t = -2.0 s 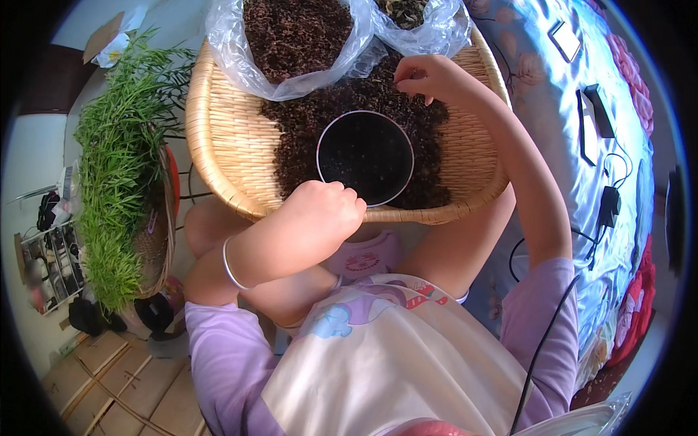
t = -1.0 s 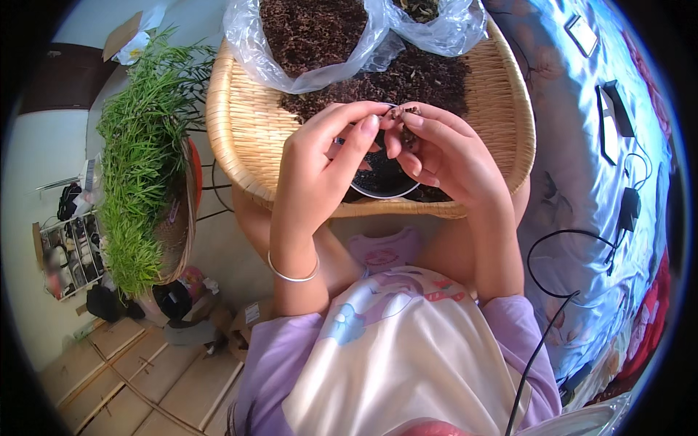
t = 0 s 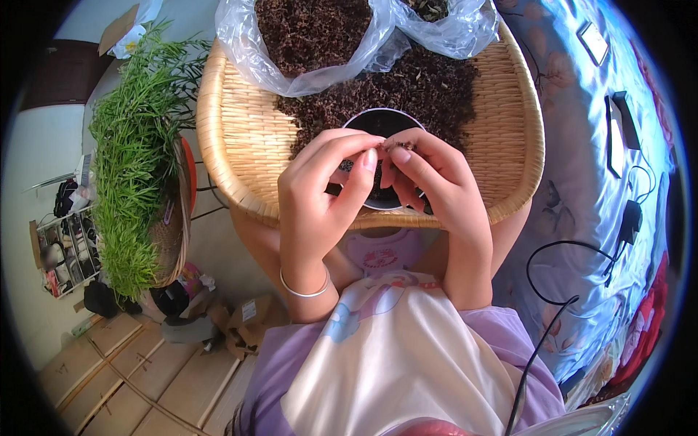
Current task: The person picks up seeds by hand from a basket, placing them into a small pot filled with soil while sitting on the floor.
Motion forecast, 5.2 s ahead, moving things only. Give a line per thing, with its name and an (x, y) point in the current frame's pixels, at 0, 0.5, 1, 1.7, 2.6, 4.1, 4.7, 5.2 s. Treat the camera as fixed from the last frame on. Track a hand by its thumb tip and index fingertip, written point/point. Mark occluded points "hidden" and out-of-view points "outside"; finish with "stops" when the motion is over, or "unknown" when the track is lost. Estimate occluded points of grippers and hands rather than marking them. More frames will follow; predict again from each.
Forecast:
small dried brown seed cluster: (400, 147) (396, 155) (390, 160) (397, 168) hidden (385, 170) stops
left hand: (373, 155)/(375, 135) (375, 151)/(380, 141) (366, 148)/(373, 136) (369, 152)/(372, 137) (378, 156)/(385, 135) (367, 163)/(367, 158) (375, 164)/(373, 161) (374, 162)/(372, 155)
right hand: (397, 151)/(380, 154) (388, 165)/(379, 158) (388, 164)/(374, 164) (402, 175)/(369, 166) (402, 152)/(381, 159) (408, 139)/(383, 146) (391, 145)/(385, 157) (394, 146)/(382, 151)

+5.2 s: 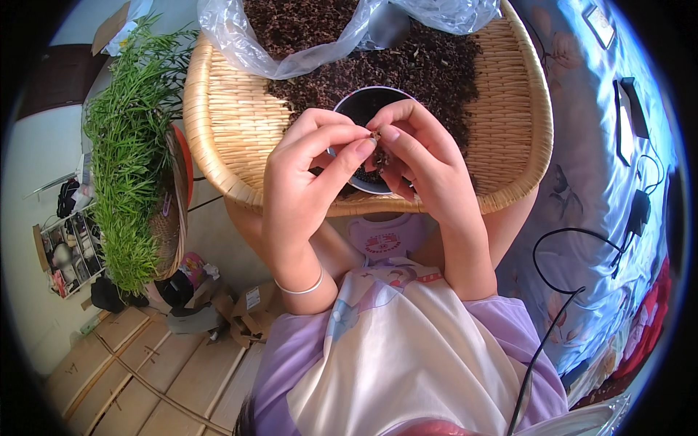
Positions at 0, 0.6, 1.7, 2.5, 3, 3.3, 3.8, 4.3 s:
small dried brown seed cluster: (378, 150) (371, 143) (371, 128) (373, 132) (367, 130) (368, 130) (372, 125) (370, 124)
left hand: (367, 144)/(365, 137) (359, 139)/(357, 129) (349, 131)/(343, 120) (350, 131)/(347, 122) (339, 127)/(340, 120) (339, 124)/(338, 120) (343, 122)/(339, 116) (357, 128)/(354, 120)
right hand: (388, 126)/(375, 132) (391, 131)/(369, 125) (390, 138)/(370, 129) (399, 133)/(373, 117) (390, 139)/(361, 109) (394, 137)/(360, 113) (414, 125)/(373, 117) (378, 136)/(368, 134)

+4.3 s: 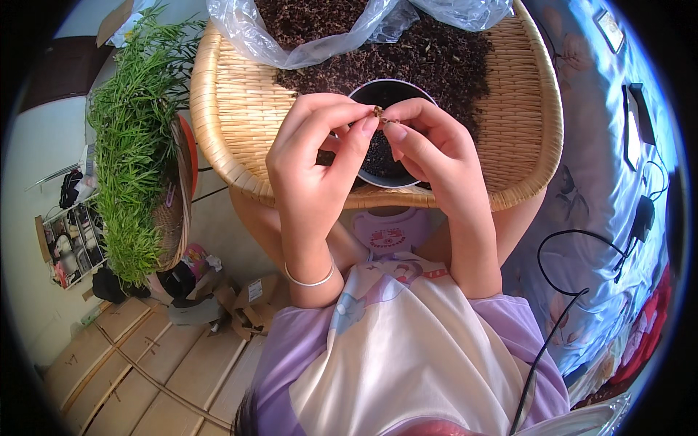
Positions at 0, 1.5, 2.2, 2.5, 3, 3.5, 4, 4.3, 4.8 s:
small dried brown seed cluster: (383, 117) (449, 110) (446, 105) (438, 108) hidden hidden hidden hidden (439, 110)
left hand: (370, 119)/(367, 111) outside (431, 151)/(442, 131) (421, 131)/(418, 125) (396, 123)/(397, 127) (396, 123)/(397, 124) (399, 131)/(397, 119) (397, 130)/(396, 118) (382, 105)/(382, 99)
right hand: (391, 128)/(380, 127) (489, 88)/(461, 76) (496, 89)/(435, 60) (484, 82)/(425, 65) (421, 108)/(407, 113) (425, 104)/(410, 113) (421, 103)/(410, 110) (418, 105)/(407, 110) (469, 82)/(421, 75)

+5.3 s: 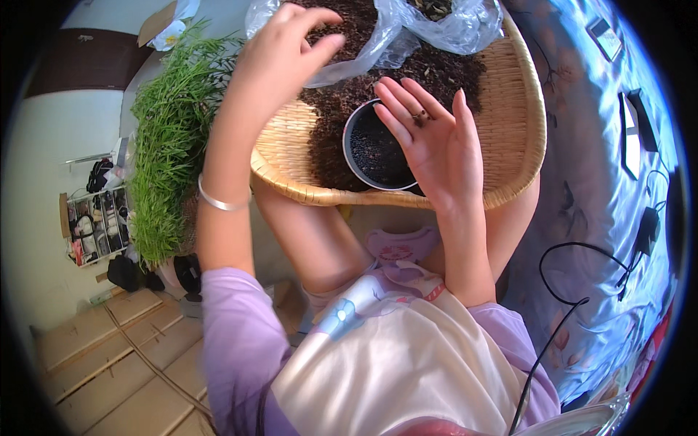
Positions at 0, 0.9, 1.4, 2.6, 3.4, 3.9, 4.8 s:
small dried brown seed cluster: (420, 117) (389, 121) (386, 122) (377, 115) (374, 114) (380, 119) (380, 121)
left hand: (339, 41)/(338, 22) (374, 117)/(372, 117) (375, 116)/(372, 118) (366, 112)/(364, 112) (364, 110)/(366, 115) (370, 115)/(368, 121) (370, 119)/(370, 125)
right hand: (463, 91)/(402, 80) (412, 105)/(386, 124) (401, 112)/(386, 135) (391, 120)/(379, 127) (386, 122)/(381, 117) (388, 124)/(385, 125) (391, 122)/(384, 125)

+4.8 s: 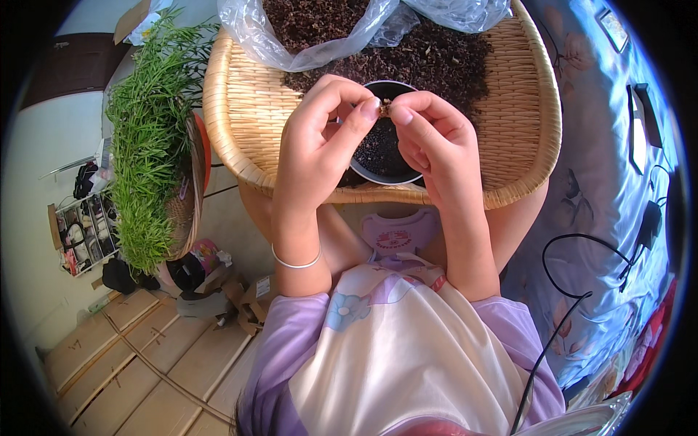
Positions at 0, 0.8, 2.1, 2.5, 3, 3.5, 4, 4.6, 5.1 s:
left hand: (373, 106)/(372, 113) (378, 109)/(374, 115) (379, 110)/(375, 115) (371, 104)/(370, 108) outside (388, 116)/(390, 95) (374, 123)/(383, 103) stops
right hand: (398, 110)/(388, 112) (398, 111)/(391, 115) (400, 115)/(391, 119) (404, 111)/(397, 113) (406, 106)/(397, 112) (415, 112)/(401, 116) (401, 116)/(391, 120) (394, 124)/(384, 118) (392, 127)/(387, 119)

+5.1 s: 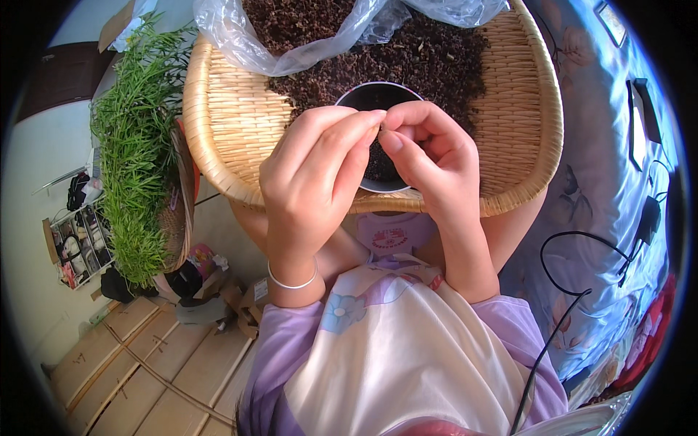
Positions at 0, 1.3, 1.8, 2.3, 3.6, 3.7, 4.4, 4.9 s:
left hand: (364, 129)/(370, 111) (425, 139)/(431, 123) (389, 111)/(388, 109) (386, 115)/(389, 108) (372, 56)/(367, 47) (372, 62)/(368, 53) (359, 60)/(357, 55) (381, 48)/(375, 40)
right hand: (386, 138)/(380, 128) (510, 98)/(415, 65) (424, 121)/(395, 128) (411, 128)/(397, 133) (533, 100)/(507, 98) (532, 101)/(506, 99) (518, 102)/(494, 97) (513, 103)/(489, 98)

